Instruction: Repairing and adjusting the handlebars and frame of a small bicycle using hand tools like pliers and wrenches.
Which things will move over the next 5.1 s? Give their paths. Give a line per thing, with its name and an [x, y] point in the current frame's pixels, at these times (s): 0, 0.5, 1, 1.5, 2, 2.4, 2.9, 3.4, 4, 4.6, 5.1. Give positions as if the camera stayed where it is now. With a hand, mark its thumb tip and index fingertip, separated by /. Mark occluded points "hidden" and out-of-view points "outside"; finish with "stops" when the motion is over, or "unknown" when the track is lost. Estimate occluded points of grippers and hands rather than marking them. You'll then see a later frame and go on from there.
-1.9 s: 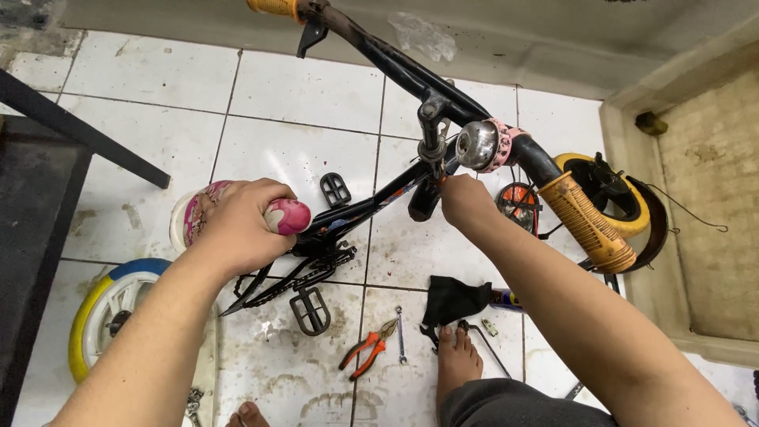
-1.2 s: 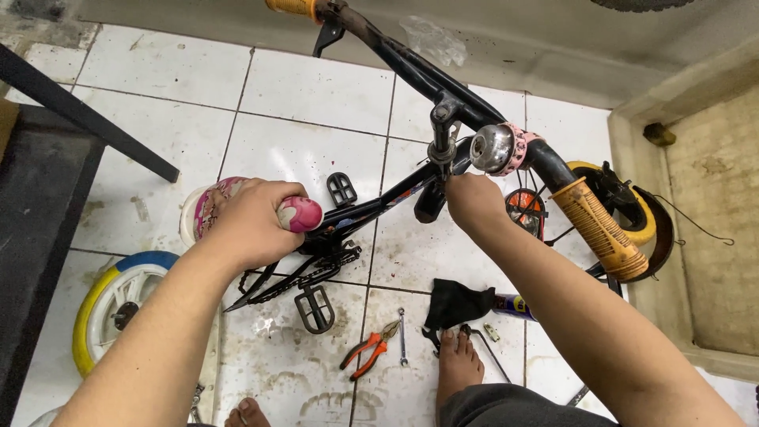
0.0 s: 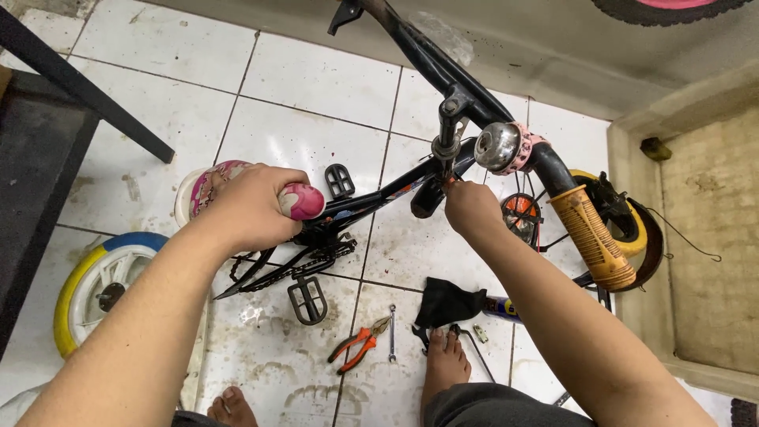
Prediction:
right hand: [460, 203]/[464, 200] [447, 197]/[458, 205] [448, 197]/[456, 209] [453, 206]/[462, 208] [451, 190]/[453, 200] [442, 192]/[445, 196] [475, 208]/[467, 201] [470, 208]/[462, 199] [466, 205]/[462, 200] [466, 198]/[466, 210] [441, 182]/[452, 191]

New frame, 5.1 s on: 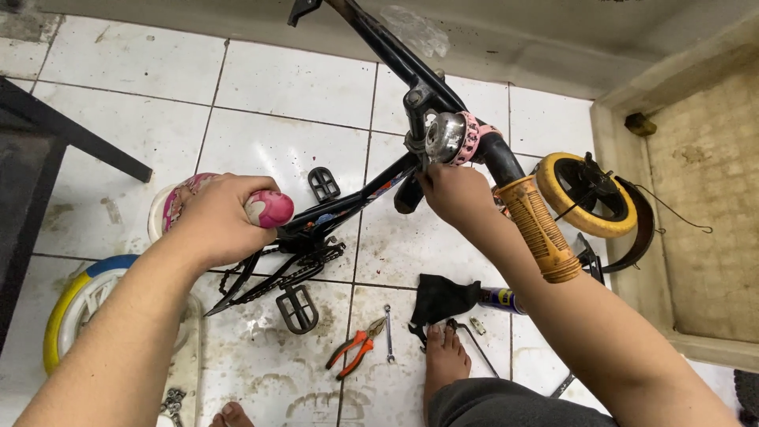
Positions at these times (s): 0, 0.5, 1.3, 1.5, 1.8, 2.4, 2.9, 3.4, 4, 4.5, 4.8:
orange-handled adjustable wrench: [425, 167] [433, 181] [434, 180] [435, 179] [434, 178] [435, 180] [427, 170] [437, 175] [434, 176] [433, 172] [430, 165]
right hand: [422, 179]/[435, 188] [446, 197]/[449, 200] [454, 197]/[455, 198] [452, 197]/[454, 198] [448, 199]/[451, 199] [451, 197]/[449, 207] [421, 177]/[432, 190] [451, 190]/[452, 199] [450, 198]/[448, 198] [451, 190]/[452, 196] [433, 176]/[439, 180]

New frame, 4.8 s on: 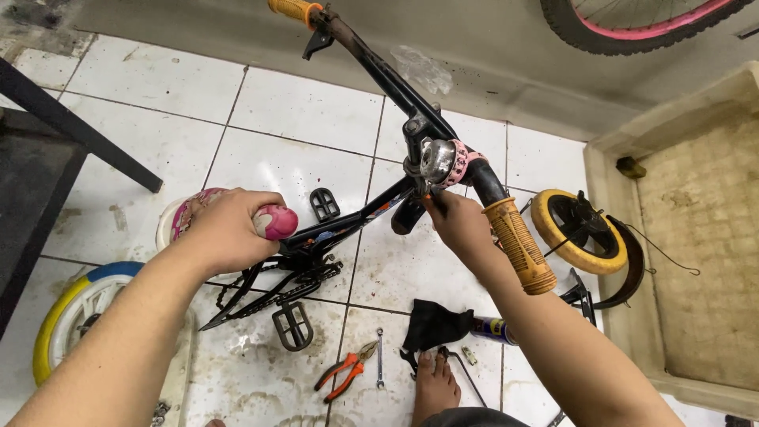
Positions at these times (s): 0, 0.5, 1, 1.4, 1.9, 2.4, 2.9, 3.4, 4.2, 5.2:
small dark open-end spanner: hidden [460, 223] [454, 226] [455, 237] [456, 231] [458, 225] [445, 210] [457, 218] [452, 221] [422, 255]
right hand: [428, 204]/[434, 207] [447, 215]/[446, 215] [450, 220]/[443, 213] [446, 223]/[446, 221] [440, 225]/[442, 225] [442, 212]/[445, 213] [430, 202]/[432, 204] [452, 212]/[451, 213] [445, 214]/[449, 215] [426, 215]/[429, 218]

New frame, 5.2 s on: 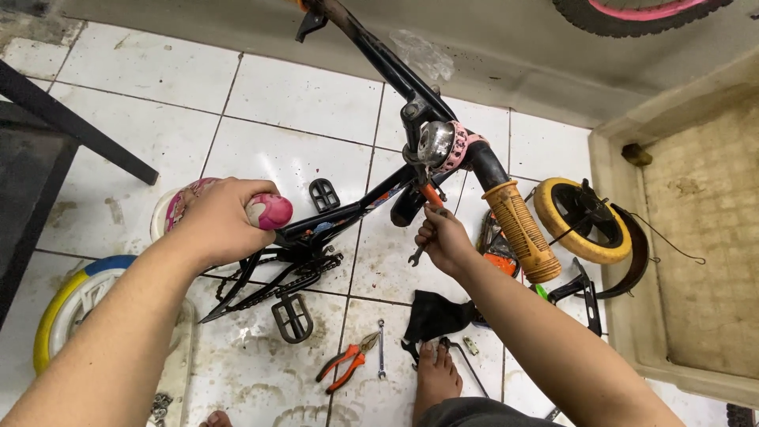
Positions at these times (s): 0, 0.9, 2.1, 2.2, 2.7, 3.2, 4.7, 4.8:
small dark open-end spanner: [421, 248] [408, 240] stops
right hand: [425, 207]/[429, 210] [413, 193]/[419, 201] stops

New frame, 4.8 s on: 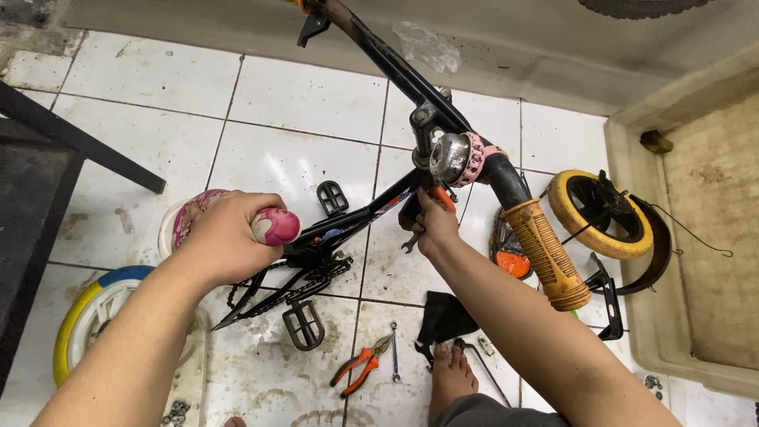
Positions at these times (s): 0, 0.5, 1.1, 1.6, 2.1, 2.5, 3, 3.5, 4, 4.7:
right hand: [419, 190]/[427, 197] [420, 190]/[429, 199] [419, 192]/[427, 199] [419, 192]/[427, 198] [420, 190]/[430, 201] [418, 192]/[429, 202] [426, 198]/[433, 209] [433, 200]/[436, 203] stops

